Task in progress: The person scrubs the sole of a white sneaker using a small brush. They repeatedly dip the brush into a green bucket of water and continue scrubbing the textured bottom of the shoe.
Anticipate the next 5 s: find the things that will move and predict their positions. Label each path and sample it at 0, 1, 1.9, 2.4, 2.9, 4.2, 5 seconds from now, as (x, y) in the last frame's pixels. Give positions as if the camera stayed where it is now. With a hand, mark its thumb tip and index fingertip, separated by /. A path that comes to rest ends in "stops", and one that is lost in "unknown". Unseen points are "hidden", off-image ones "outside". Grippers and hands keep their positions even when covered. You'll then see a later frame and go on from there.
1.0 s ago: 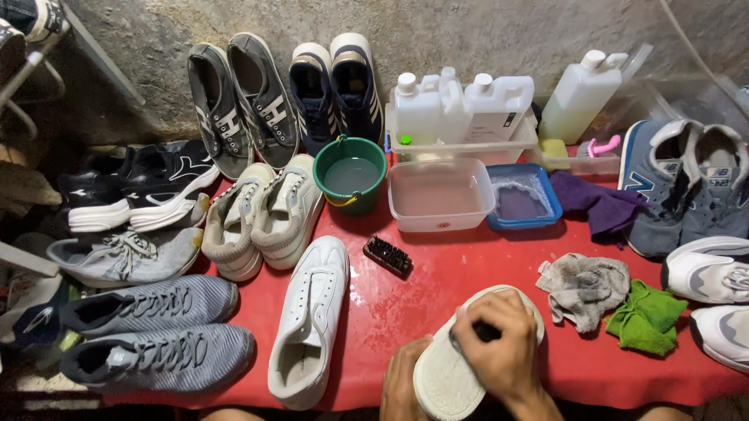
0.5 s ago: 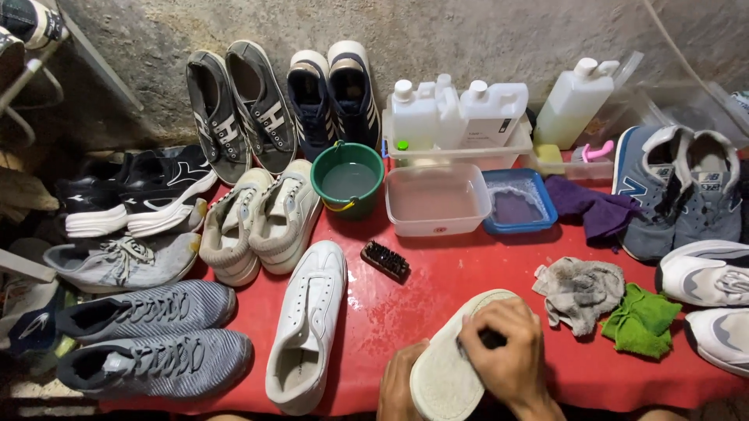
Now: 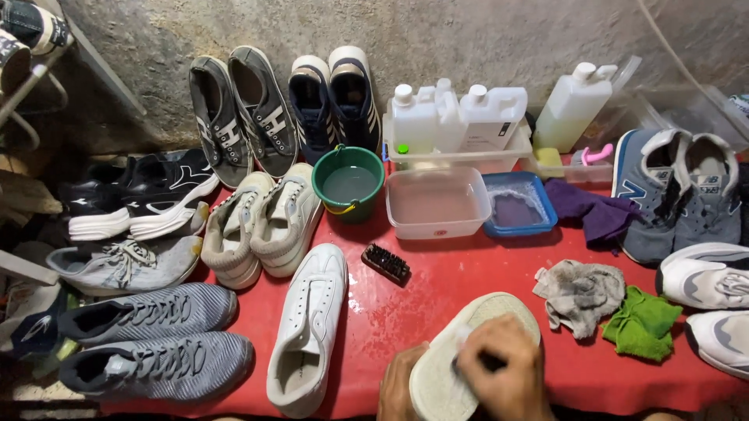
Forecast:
small black scrubbing brush: (487, 361) (462, 388) (475, 335) (474, 341) (475, 364) (480, 384) (463, 382)
left hand: (444, 371)/(433, 350) (437, 359)/(435, 354) (435, 361)/(436, 356) (436, 357)/(435, 352) (434, 361)/(431, 351) (437, 360)/(433, 354) (439, 400)/(421, 346)
right hand: (457, 342)/(469, 364) (439, 353)/(449, 373) (445, 321)/(459, 342) (443, 326)/(459, 349) (445, 343)/(460, 362) (451, 351)/(465, 376) (439, 349)/(449, 370)

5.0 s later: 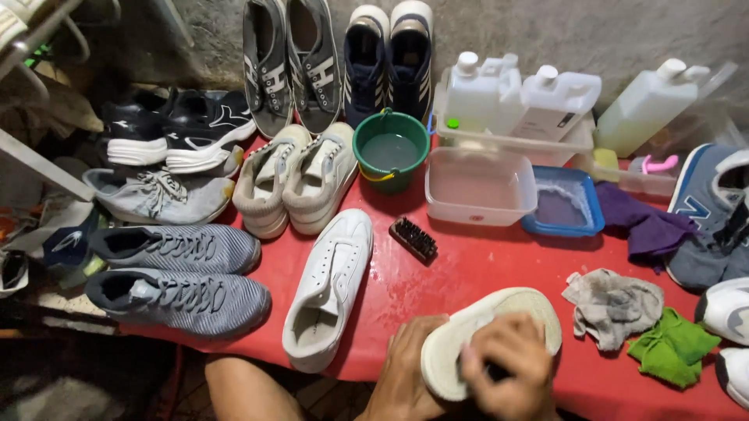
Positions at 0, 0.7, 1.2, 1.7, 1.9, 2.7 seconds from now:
white sneaker with cream sole: (489, 341) (498, 302) (499, 309) (498, 321) (504, 318) (515, 322)
small black scrubbing brush: (489, 370) (496, 302) (504, 304) (511, 311) (500, 331) (509, 306)
left hand: (461, 382)/(448, 326) (460, 339)/(455, 284) (470, 351)/(467, 296) (484, 362)/(468, 305) (478, 355)/(462, 306) (472, 357)/(472, 308)
right hand: (469, 332)/(476, 355) (477, 287)/(483, 304) (487, 287)/(490, 308) (495, 288)/(497, 313) (478, 299)/(485, 320) (485, 275)/(495, 304)

